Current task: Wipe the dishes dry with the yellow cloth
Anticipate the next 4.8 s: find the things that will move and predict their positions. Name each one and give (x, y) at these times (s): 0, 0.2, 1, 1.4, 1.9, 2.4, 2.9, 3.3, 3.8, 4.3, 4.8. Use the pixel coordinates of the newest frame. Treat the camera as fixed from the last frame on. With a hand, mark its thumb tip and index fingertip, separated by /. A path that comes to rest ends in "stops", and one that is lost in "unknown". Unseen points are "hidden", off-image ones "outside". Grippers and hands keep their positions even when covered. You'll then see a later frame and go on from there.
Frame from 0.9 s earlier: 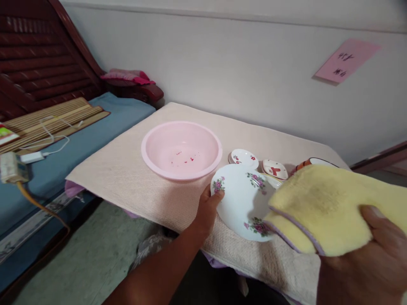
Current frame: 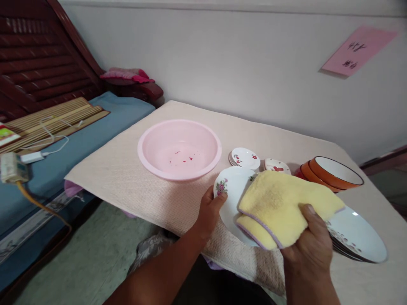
white plate with purple flowers: (247, 205) (245, 202) (247, 200) stops
yellow cloth with purple trim: (283, 208) (286, 206) (291, 204) (295, 202) (304, 201) (301, 201) (300, 202) (297, 202) (297, 202) (296, 201) (301, 202)
right hand: (305, 204)/(298, 191) (308, 204)/(300, 191) (315, 205)/(311, 190) (315, 205)/(314, 191) (327, 207)/(323, 192) (321, 207)/(318, 194) (320, 207)/(319, 193) (318, 206)/(318, 193) (316, 206)/(317, 193) (316, 206)/(314, 193) (321, 207)/(322, 193)

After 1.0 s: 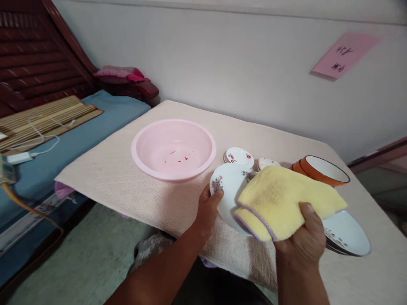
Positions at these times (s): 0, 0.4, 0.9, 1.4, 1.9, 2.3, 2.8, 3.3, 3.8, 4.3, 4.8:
yellow cloth with purple trim: (283, 202) (286, 200) (295, 199) (292, 199) (291, 200) (288, 200) (289, 200) (287, 199) (292, 200) (293, 199) (295, 199)
right hand: (305, 203)/(301, 189) (305, 202)/(304, 189) (316, 204)/(312, 190) (311, 204)/(308, 192) (309, 204)/(308, 191) (307, 204)/(307, 191) (305, 204)/(307, 191) (306, 203)/(304, 191) (311, 204)/(311, 191) stops

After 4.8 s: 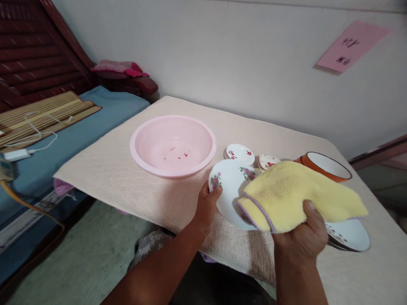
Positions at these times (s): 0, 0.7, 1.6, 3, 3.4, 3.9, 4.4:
white plate with purple flowers: (238, 194) (237, 192) (234, 189) (240, 208) (240, 214) (242, 220) (242, 222)
yellow cloth with purple trim: (295, 195) (296, 196) (317, 199) (271, 191) (251, 191) (236, 208) (237, 210)
left hand: (223, 187)/(221, 178) (221, 186)/(219, 177) (219, 183)/(217, 174) (226, 193)/(232, 189) (226, 196)/(234, 198) (223, 195)/(231, 205) (224, 195)/(231, 205)
right hand: (308, 201)/(311, 186) (309, 201)/(312, 185) (307, 201)/(322, 188) (262, 185)/(266, 181) (243, 189)/(245, 185) (232, 205)/(231, 202) (233, 207)/(231, 205)

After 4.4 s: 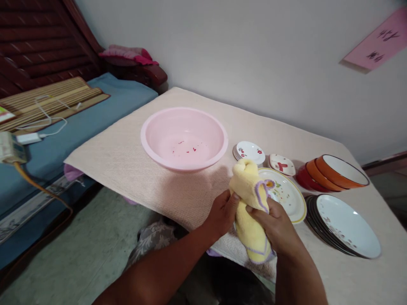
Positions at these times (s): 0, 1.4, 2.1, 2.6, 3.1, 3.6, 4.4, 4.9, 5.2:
white plate with purple flowers: (258, 222) (251, 194) (253, 202) (255, 209) (253, 213) (254, 219) (250, 205) (249, 201) (259, 211)
yellow cloth with purple trim: (251, 209) (237, 226) (274, 201) (290, 200) (267, 195) (243, 184) (301, 193) (350, 201) (286, 185)
left hand: (240, 193)/(244, 204) (230, 184)/(225, 193) (227, 182)/(229, 195) (231, 184)/(227, 201) (232, 186)/(227, 203) (233, 192)/(234, 206) (223, 179)/(231, 194) (220, 177)/(233, 184) (236, 188)/(239, 206)
right hand: (247, 206)/(245, 204) (251, 238)/(242, 237) (281, 207)/(276, 202) (288, 201)/(291, 196) (264, 194)/(264, 189) (239, 199)/(241, 185) (296, 201)/(301, 194) (328, 203)/(331, 193) (275, 192)/(287, 181)

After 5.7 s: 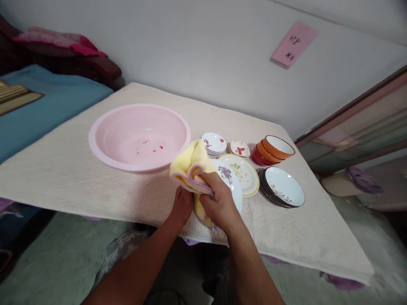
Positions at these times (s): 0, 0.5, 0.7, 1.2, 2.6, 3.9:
white plate with purple flowers: (218, 190) (206, 172) (203, 178) (217, 198) (216, 198) hidden
yellow cloth with purple trim: (194, 172) (201, 196) (218, 180) (223, 178) (236, 170) (192, 195)
left hand: (194, 180)/(198, 178) (178, 171)/(187, 170) (177, 168)/(187, 167) (200, 180)/(203, 194) (196, 181)/(198, 197) unknown
right hand: (205, 194)/(195, 173) (218, 211)/(206, 202) (236, 192)/(229, 183) (225, 185)/(222, 171) (226, 177)/(235, 171) (214, 209)/(201, 206)

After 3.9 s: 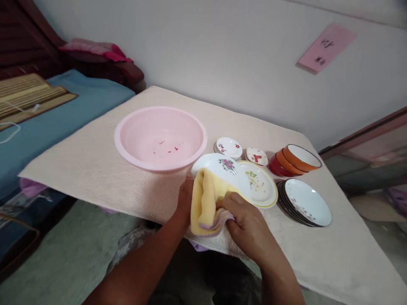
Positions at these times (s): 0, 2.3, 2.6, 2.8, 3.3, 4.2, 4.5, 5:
white plate with purple flowers: hidden (260, 256) (245, 223) (236, 199) (225, 171) (238, 195) (226, 174) (230, 174)
yellow cloth with purple trim: (208, 199) hidden (283, 177) (290, 181) (251, 207) (260, 240) (222, 224) (228, 231)

